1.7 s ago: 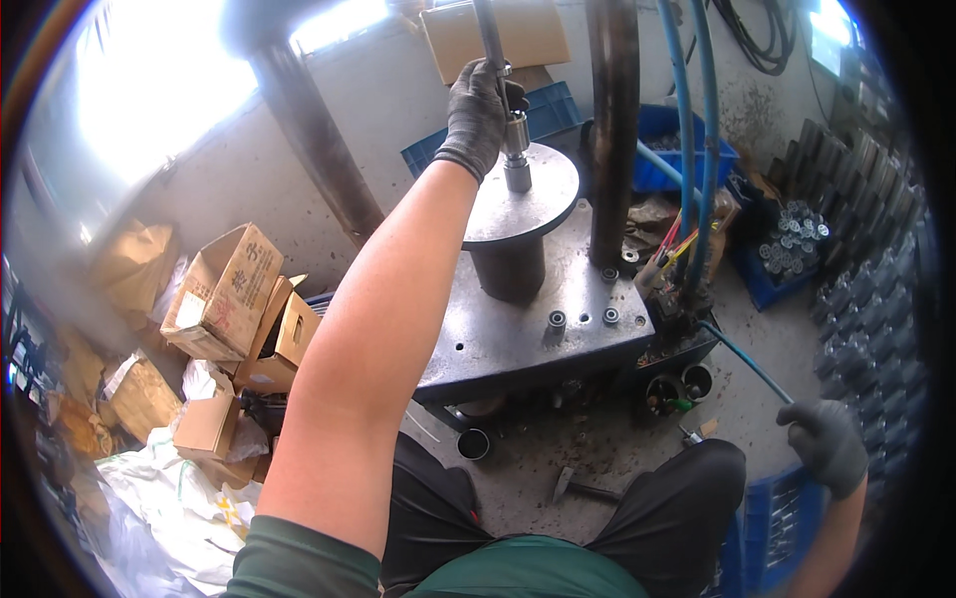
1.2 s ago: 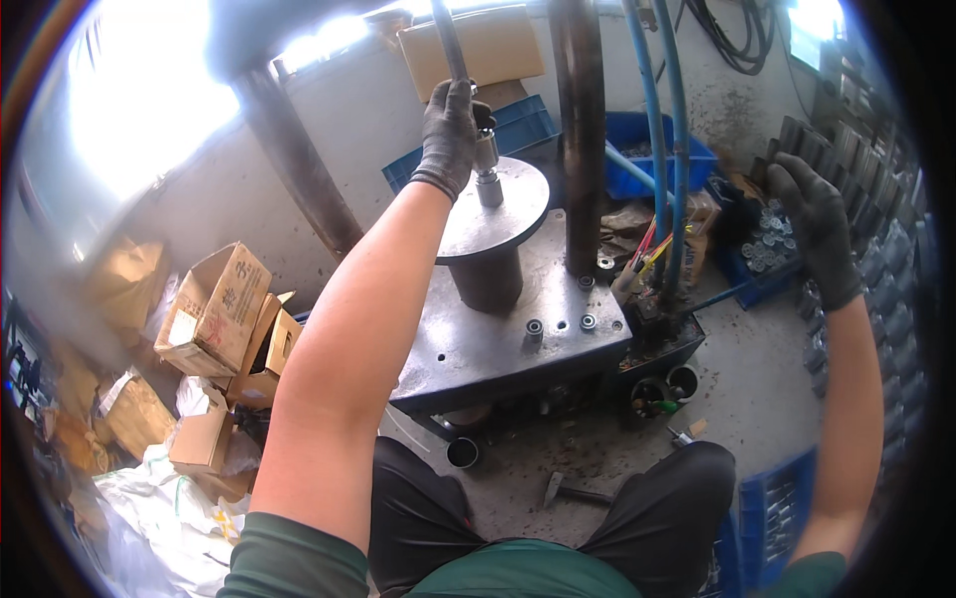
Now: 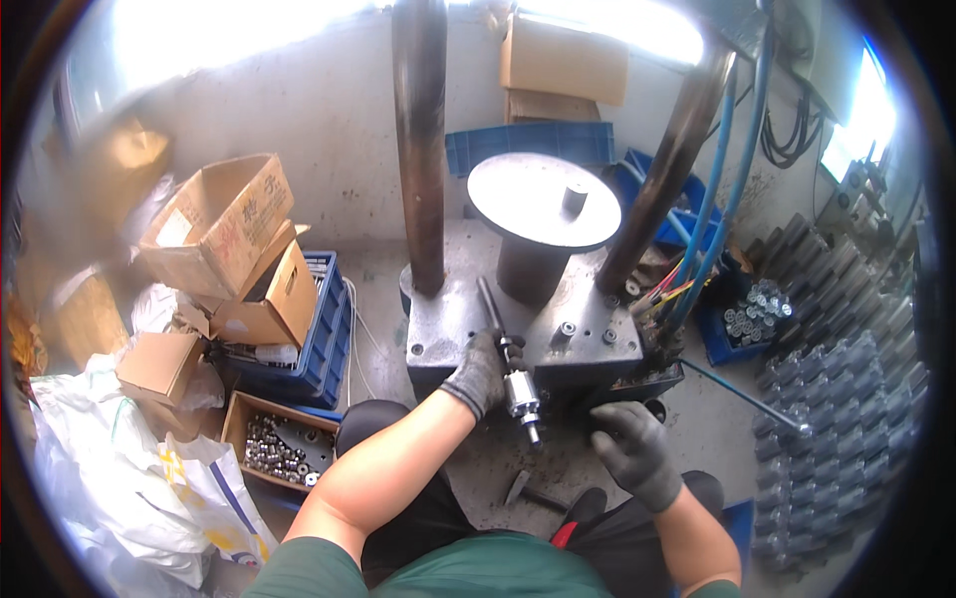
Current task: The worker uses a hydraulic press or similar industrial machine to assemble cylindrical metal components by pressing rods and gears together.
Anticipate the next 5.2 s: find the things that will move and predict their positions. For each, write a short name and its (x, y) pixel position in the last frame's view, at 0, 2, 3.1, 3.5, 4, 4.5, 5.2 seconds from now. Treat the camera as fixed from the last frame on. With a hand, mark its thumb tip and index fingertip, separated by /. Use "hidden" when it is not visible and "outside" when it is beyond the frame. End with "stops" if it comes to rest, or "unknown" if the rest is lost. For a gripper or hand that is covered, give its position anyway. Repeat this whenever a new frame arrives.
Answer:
metal rotor with shaft: (521, 392) (720, 533) hidden hidden hidden hidden hidden
short steel cylinder with gear insert: (574, 199) (574, 199) (574, 199) (574, 199) (574, 199) (574, 199) (633, 221)
left hand: (502, 328)/(512, 338) (552, 477)/(564, 471) (469, 466)/(463, 448) (495, 471)/(489, 455) (546, 291)/(548, 266) (535, 237)/(537, 231) (531, 246)/(532, 238)
right hand: (599, 437)/(602, 417) (705, 542)/(707, 523) (662, 580)/(673, 575) (699, 578)/(706, 575) (718, 467)/(722, 450) (598, 211)/(603, 186) (623, 227)/(629, 210)

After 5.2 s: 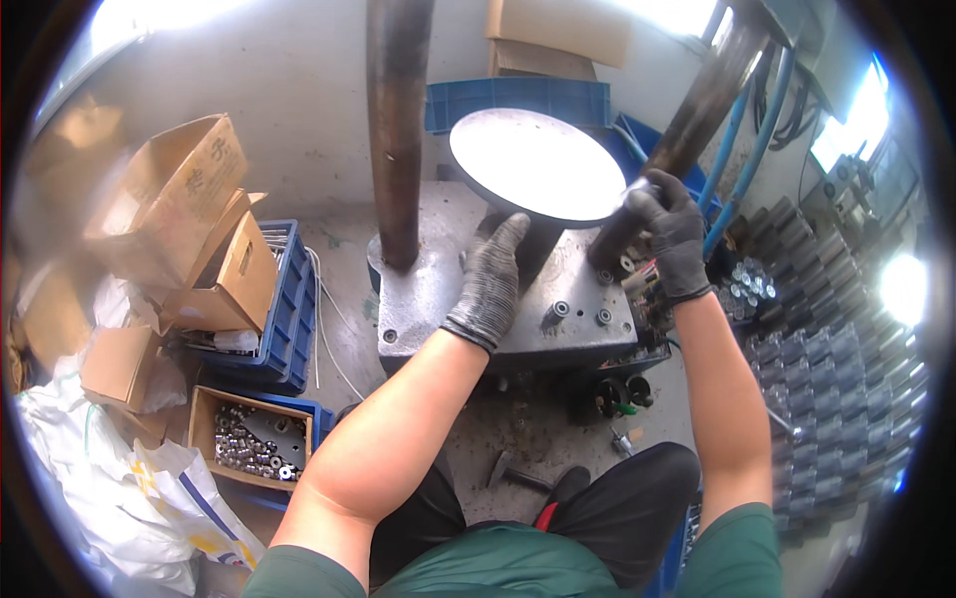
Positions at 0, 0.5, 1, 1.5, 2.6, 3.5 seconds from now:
short steel cylinder with gear insert: (639, 196) (593, 227) (606, 244) (629, 310) (597, 374) (536, 457)
left hand: (522, 218)/(522, 208) (507, 231)/(519, 228) (506, 250)/(517, 248) (588, 321)/(582, 294) (584, 388)/(593, 346) (531, 465)/(557, 429)
right hand: (626, 201)/(632, 182) (606, 220)/(601, 219) (622, 244)/(606, 235) (652, 303)/(617, 278) (615, 362)/(591, 354) (549, 504)/(533, 447)

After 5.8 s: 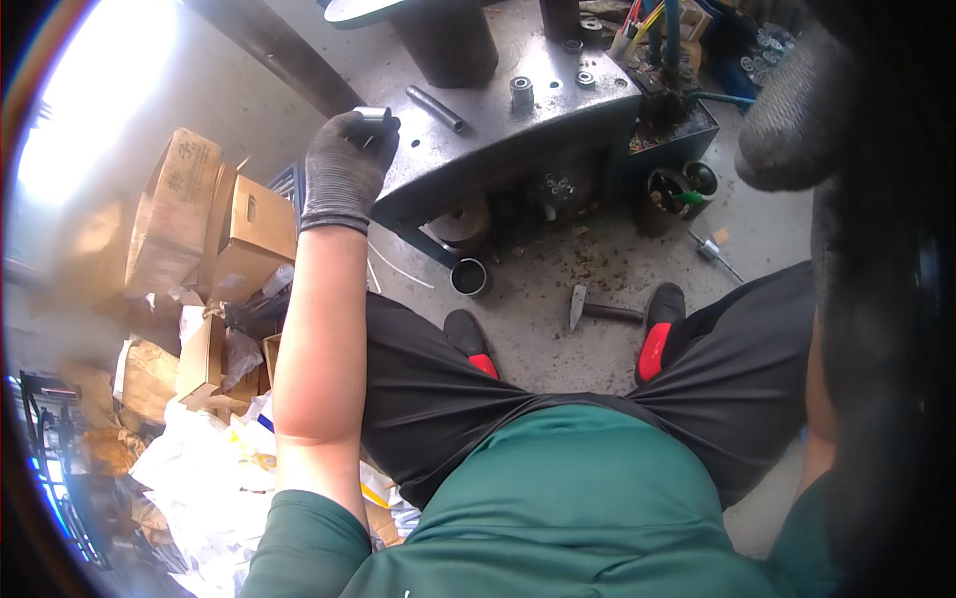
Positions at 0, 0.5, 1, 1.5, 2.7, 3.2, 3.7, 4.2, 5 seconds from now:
short steel cylinder with gear insert: (370, 120) (390, 97) (533, 105) (554, 114) (570, 88) outside outside outside hidden
left hand: (377, 122)/(376, 116) (425, 91)/(406, 75) (547, 141)/(506, 62) (554, 150)/(531, 69) (565, 127)/(544, 68) (552, 64)/(513, 14) (573, 75)/(552, 34) (554, 109)/(535, 66) (635, 190)/(648, 179)

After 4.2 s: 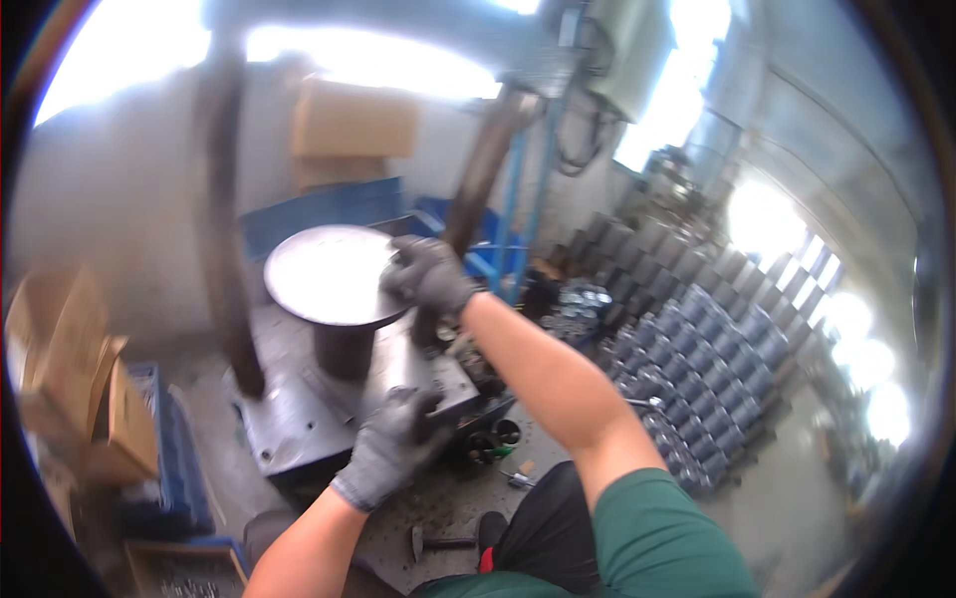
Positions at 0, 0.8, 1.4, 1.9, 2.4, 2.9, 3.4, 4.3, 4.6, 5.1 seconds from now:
short steel cylinder with gear insert: (396, 275) hidden hidden hidden hidden hidden hidden (508, 515) (512, 509) (515, 504)
left hand: (440, 428)/(430, 395) (469, 459)/(478, 449) (454, 492)/(458, 486) (424, 517)/(429, 509) (411, 520)/(413, 517) (414, 534)/(419, 519) (419, 540)/(419, 532) (512, 531)/(514, 502) (514, 529)/(515, 494) (518, 523)/(521, 490)
right hand: (380, 268)/(384, 250) (499, 456)/(494, 438) (505, 482)/(500, 473) (473, 506)/(469, 498) (456, 511)/(457, 500) (458, 538)/(460, 535) (479, 557)/(483, 548) (528, 492)/(500, 498) (527, 500)/(504, 496) (523, 504)/(511, 495)

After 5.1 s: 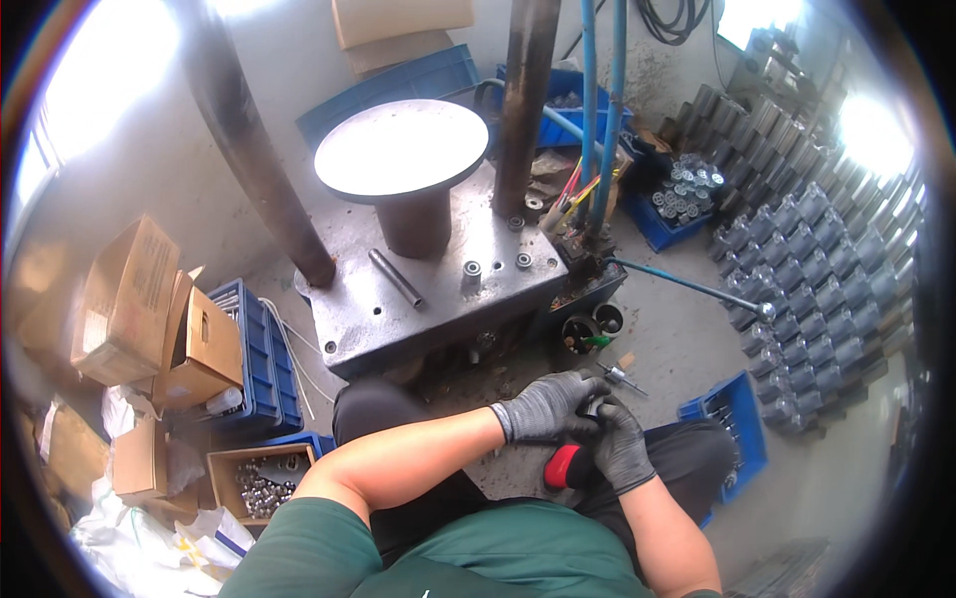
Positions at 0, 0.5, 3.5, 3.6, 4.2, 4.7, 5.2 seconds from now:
wide steel sleeve: hidden hidden (369, 327) (369, 327) (412, 299) (410, 305) (408, 312)
left hand: (593, 430)/(604, 390) (592, 423)/(594, 392) (378, 362)/(378, 362) (373, 348)/(372, 347) (404, 307)/(403, 305) (375, 294)/(372, 284) (399, 319)/(396, 316)
right hand: (603, 408)/(593, 395) (593, 416)/(595, 388) (554, 409)/(553, 408) (548, 409)/(548, 408) (533, 406)/(537, 406) (522, 407)/(526, 407) (514, 402)/(518, 403)

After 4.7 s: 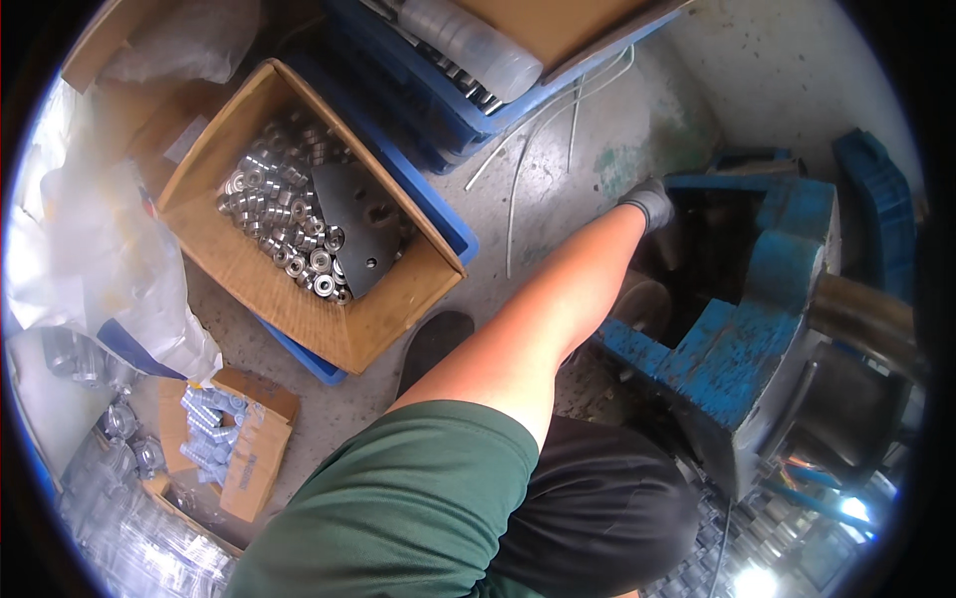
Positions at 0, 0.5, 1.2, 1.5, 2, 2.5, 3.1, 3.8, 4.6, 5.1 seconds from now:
short steel cylinder with gear insert: hidden hidden hidden hidden hidden (677, 557) (717, 556) (729, 543) (754, 512) (740, 532)
wide steel sleeve: (666, 261) (659, 261) (648, 161) (689, 229) (681, 273) hidden hidden hidden hidden hidden
left hand: (649, 185)/(661, 180) (647, 248)/(645, 239) (634, 145)/(613, 132) (678, 210)/(664, 199) (672, 250)/(659, 255) (579, 282)/(576, 278) (616, 519)/(631, 501) (559, 508)/(569, 483) unknown
right hand: (612, 493)/(602, 478) (611, 475)/(600, 462) (617, 470)/(607, 458) (618, 472)/(608, 460) (620, 484)/(612, 470) (673, 573)/(685, 537) (705, 564)/(724, 548) (723, 546)/(737, 532) (751, 512)/(764, 501) (731, 530)/(754, 521)

